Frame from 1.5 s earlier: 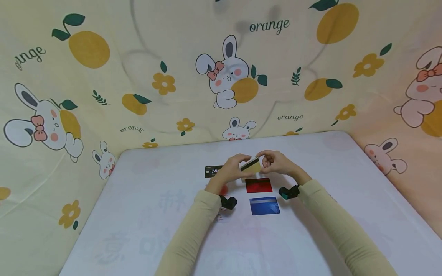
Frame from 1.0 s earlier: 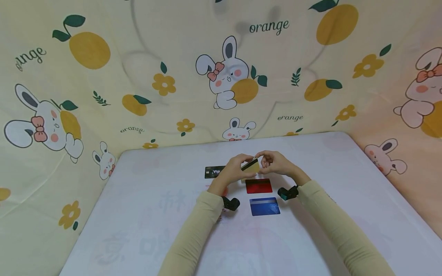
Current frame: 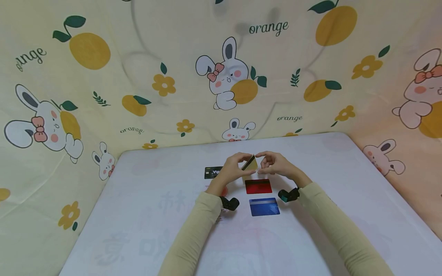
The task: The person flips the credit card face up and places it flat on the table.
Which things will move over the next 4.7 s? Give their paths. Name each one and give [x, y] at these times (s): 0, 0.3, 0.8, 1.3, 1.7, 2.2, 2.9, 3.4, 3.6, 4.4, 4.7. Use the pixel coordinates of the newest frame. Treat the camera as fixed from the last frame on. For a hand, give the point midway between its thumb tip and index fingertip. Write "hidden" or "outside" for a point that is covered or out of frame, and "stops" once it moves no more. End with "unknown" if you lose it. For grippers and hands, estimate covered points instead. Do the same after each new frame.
left hand: [257, 164] [257, 162] [256, 159] [257, 158] [258, 158] [258, 157] [257, 156] [254, 157] [253, 158] [249, 161] [249, 162]
right hand: [261, 164] [260, 165] [257, 167] [255, 168] [255, 171] [255, 171] [256, 170] [259, 170] [260, 170] [264, 168] [264, 168]

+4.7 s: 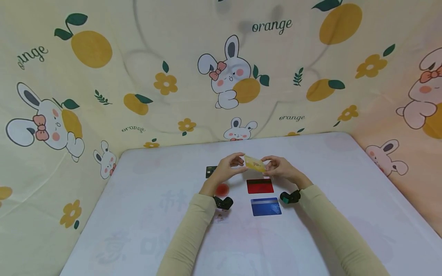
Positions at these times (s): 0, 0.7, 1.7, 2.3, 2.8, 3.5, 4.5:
left hand: [250, 162] [249, 163] [251, 168] stops

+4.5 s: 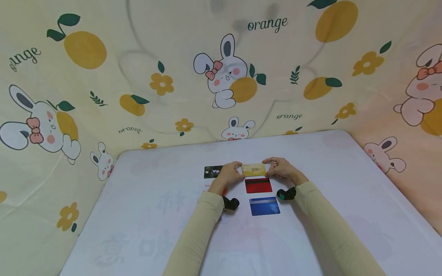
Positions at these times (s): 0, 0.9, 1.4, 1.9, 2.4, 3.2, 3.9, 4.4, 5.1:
left hand: [248, 170] [247, 170] [249, 172] [250, 176] [251, 183] stops
right hand: [268, 168] [269, 168] [269, 170] [271, 174] [271, 180] stops

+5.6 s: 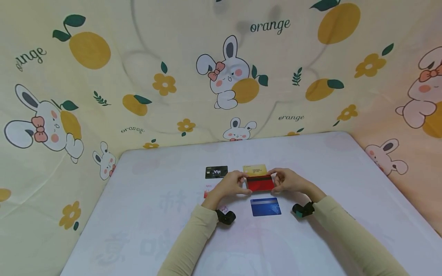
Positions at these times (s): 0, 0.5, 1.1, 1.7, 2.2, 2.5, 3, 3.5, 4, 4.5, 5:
red VIP credit card: [260, 182] [260, 181] [260, 181] [260, 180] [260, 180] [260, 180] [258, 180] [257, 180] [256, 180] [255, 178] [253, 176]
left hand: [254, 185] [254, 185] [254, 186] [255, 186] [256, 186] [256, 184] [260, 181] [265, 181] [265, 180] [263, 178] [261, 175]
right hand: [273, 183] [274, 182] [274, 180] [272, 177] [271, 176] [270, 176] [269, 177] [268, 179] stops

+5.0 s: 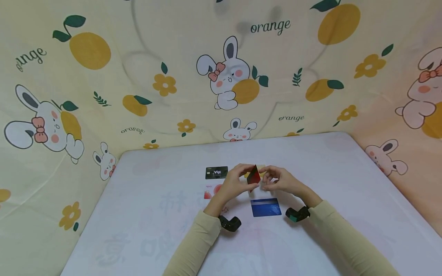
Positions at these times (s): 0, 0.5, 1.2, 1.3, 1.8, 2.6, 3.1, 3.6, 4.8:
left hand: [261, 175] [261, 173] [260, 172] [260, 172] [259, 171] [259, 170] [259, 171] [257, 172] [253, 179]

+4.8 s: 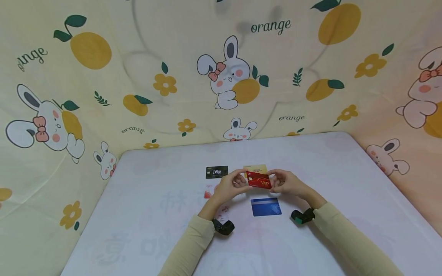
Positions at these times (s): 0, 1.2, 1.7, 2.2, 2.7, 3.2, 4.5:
left hand: [253, 178] [253, 183] [253, 185] [253, 186] stops

